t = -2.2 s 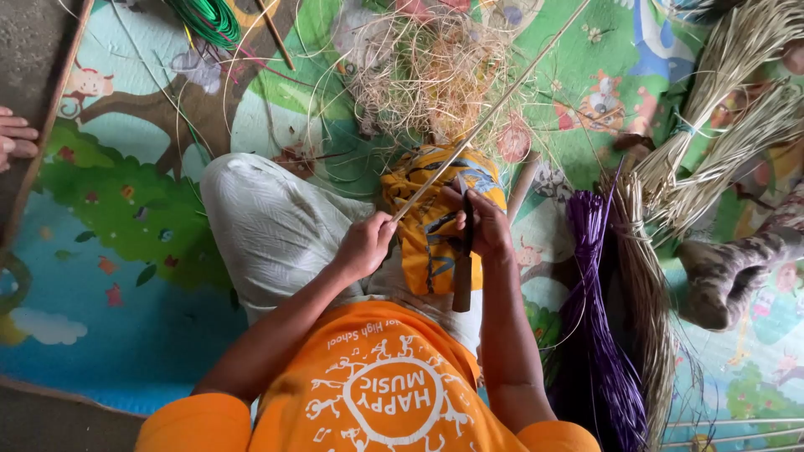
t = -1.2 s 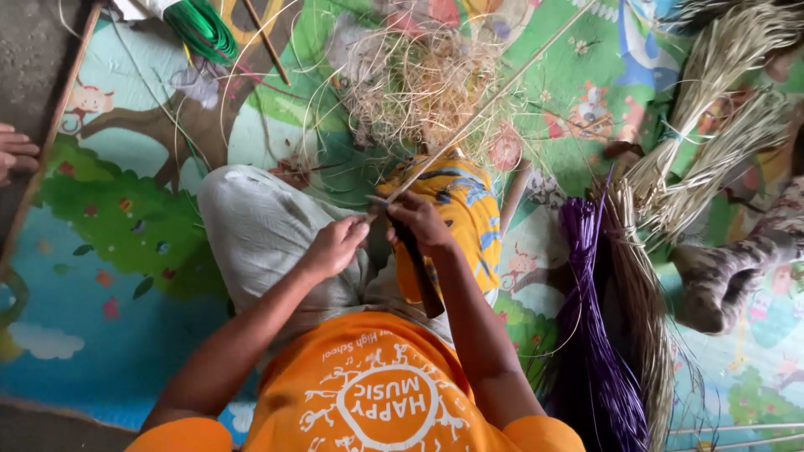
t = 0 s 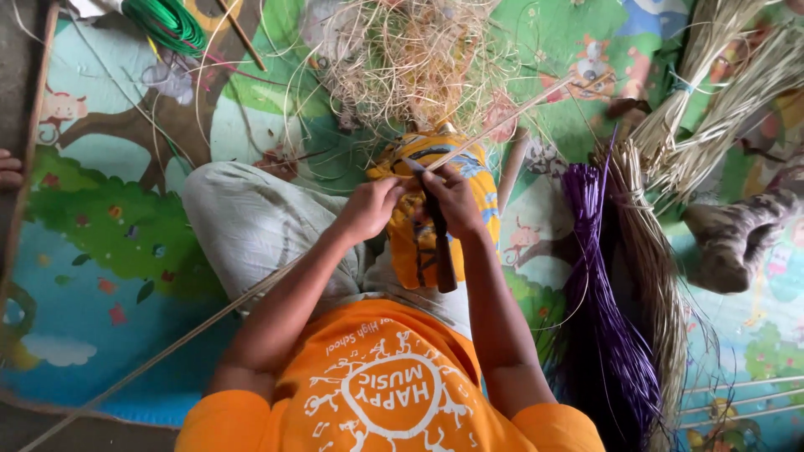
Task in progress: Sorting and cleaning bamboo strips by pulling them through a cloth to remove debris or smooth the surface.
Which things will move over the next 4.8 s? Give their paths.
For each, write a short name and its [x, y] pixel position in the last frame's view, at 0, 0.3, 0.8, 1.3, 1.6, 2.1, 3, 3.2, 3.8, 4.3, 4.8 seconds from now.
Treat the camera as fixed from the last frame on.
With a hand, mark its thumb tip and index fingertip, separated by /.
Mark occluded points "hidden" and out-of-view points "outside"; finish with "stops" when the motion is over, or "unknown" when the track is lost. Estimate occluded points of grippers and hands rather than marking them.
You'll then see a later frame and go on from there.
long thin bamboo strip: [289, 267] [259, 289] [234, 303] [248, 296] [240, 300] [244, 297] [236, 288] [237, 287] [240, 290] [230, 283] [226, 278]
knife with wooden handle: [437, 223] [492, 211] [449, 223] [445, 233] [437, 233] [427, 235] [431, 224] [431, 221] [417, 231] [425, 223] [421, 220]
left hand: [403, 192]/[410, 185] [354, 228]/[359, 227] [400, 198]/[404, 188] [425, 182]/[427, 186] [425, 183]/[421, 187] [435, 200]/[417, 198] [435, 186]/[406, 191] [432, 182]/[401, 188] [424, 196]/[410, 187] [427, 186]/[399, 186] [426, 182]/[389, 188]
right hand: [424, 175]/[422, 171] [512, 162]/[513, 153] [451, 175]/[463, 146] [456, 192]/[475, 160] [442, 193]/[472, 159] [434, 191]/[467, 158] [451, 181]/[448, 156] [450, 176]/[450, 149] [428, 185]/[456, 153] [446, 178]/[446, 153] [437, 174]/[435, 151]

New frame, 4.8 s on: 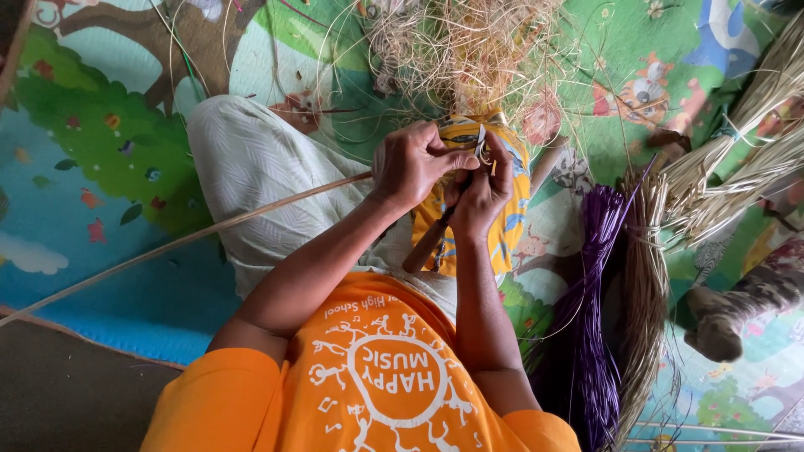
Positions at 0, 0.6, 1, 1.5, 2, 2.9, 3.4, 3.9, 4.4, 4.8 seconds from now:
long thin bamboo strip: [245, 217] [247, 227] [249, 233] [238, 229] [234, 229] [244, 227] [249, 233] [246, 227] [244, 211] [249, 229]
knife with wooden handle: [455, 203] [452, 210] [456, 209] [452, 212] [455, 207] [445, 211] [449, 211] [453, 209] [443, 225] [447, 216]
left hand: [479, 166]/[436, 162] [467, 170]/[446, 156] [475, 169]/[451, 158] [468, 165]/[443, 151] [473, 162]/[435, 157] [457, 165]/[447, 156] [467, 166]/[455, 157] [475, 170]/[453, 162] [467, 160]/[429, 154] [453, 153]/[445, 161]
right hand: [483, 159]/[490, 134] [470, 161]/[504, 128] [481, 160]/[505, 130] [472, 159]/[497, 126] [481, 155]/[486, 128] [470, 160]/[507, 134] [481, 163]/[510, 136] [493, 163]/[510, 138] [491, 150]/[494, 130] [475, 165]/[506, 140]

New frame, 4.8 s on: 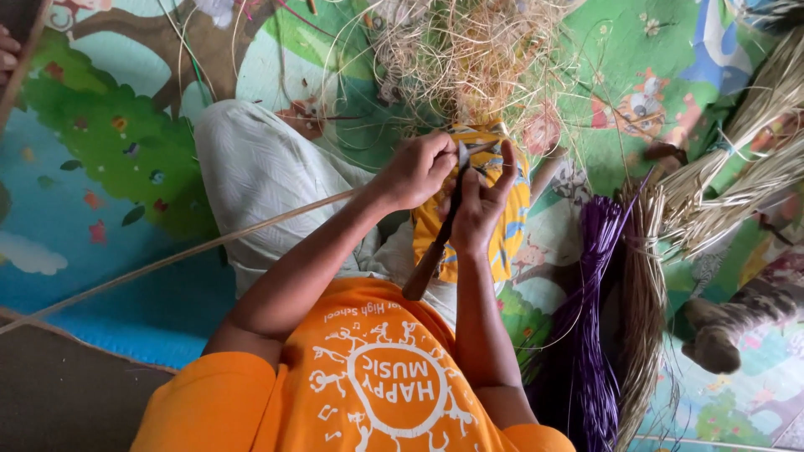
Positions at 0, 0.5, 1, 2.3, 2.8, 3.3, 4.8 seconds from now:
long thin bamboo strip: [251, 229] [248, 235] [249, 235] [250, 246] [246, 249] [248, 225] [271, 248]
knife with wooden handle: [448, 221] [450, 218] [451, 220] [462, 221] [466, 221] [483, 220] [475, 222]
left hand: [455, 158]/[447, 166] [470, 174]/[455, 170] [471, 176]/[454, 170] [471, 181]/[473, 156] [486, 179]/[465, 176] [475, 163]/[464, 163] [501, 185]/[489, 183]
right hand: [477, 170]/[508, 146] [486, 169]/[505, 146] [481, 168]/[501, 146] [482, 170]/[520, 136] [497, 170]/[507, 141] [533, 180]/[533, 165] [507, 184]/[525, 165]

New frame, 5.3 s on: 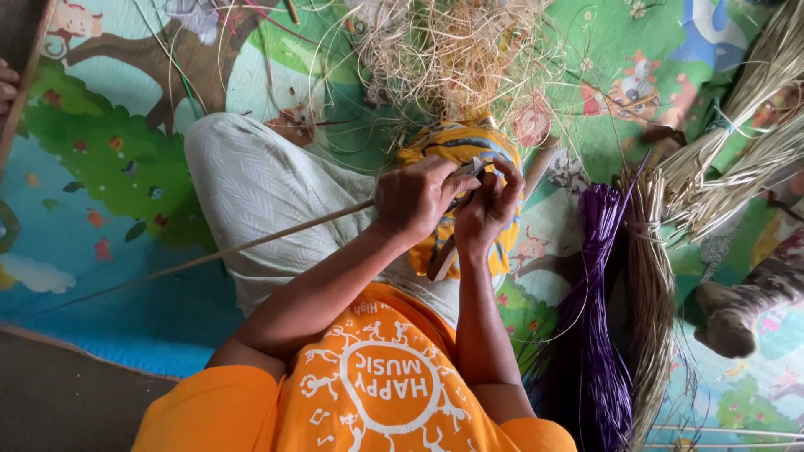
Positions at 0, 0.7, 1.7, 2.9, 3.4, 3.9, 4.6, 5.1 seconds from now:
long thin bamboo strip: [258, 241] [246, 234] [246, 245] [240, 241] [235, 251] [253, 284] [416, 180] [353, 149]
knife with wooden handle: [459, 222] [457, 224] [460, 229] [477, 230] [461, 221] [484, 221] [472, 220] [468, 221]
left hand: [474, 185]/[451, 178] [473, 181]/[439, 177] [471, 164]/[464, 174] [424, 169]/[427, 161] [389, 186]/[384, 182] [434, 203]/[428, 210] [424, 182]/[422, 183] [347, 164]/[347, 154]
right hand: [492, 180]/[498, 163] [487, 172]/[486, 158] [477, 173]/[481, 151] [500, 169]/[494, 173] [484, 164]/[485, 174] [521, 166]/[511, 163] [497, 159]/[487, 158] [494, 163]/[483, 161]

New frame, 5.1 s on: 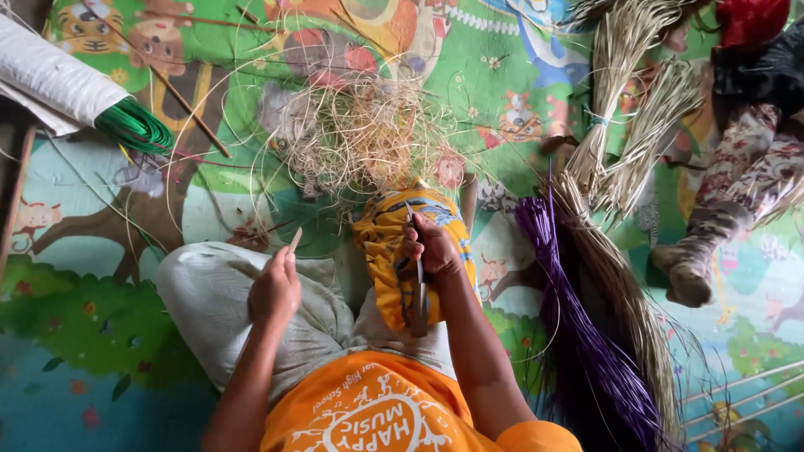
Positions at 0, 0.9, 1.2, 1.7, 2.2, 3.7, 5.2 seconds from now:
long thin bamboo strip: [293, 245] [252, 357] [212, 338] stops
left hand: [291, 259]/[290, 251] [334, 270]/[336, 264] [284, 253]/[285, 244] [270, 251]/[266, 251] [271, 252]/[269, 253] stops

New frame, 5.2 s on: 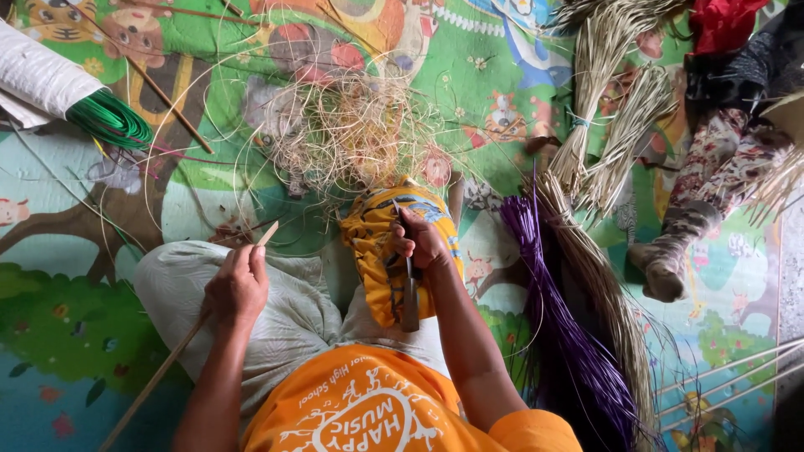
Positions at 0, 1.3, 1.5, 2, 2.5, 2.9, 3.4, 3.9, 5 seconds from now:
long thin bamboo strip: [188, 338] [194, 341] [236, 356] [226, 357] [288, 258] [233, 325] stops
left hand: [261, 247]/[256, 249] [268, 250]/[264, 249] [314, 261]/[314, 262] [303, 266]/[304, 272] [290, 265]/[294, 273] [273, 272]/[274, 277] [273, 269]/[275, 274] stops

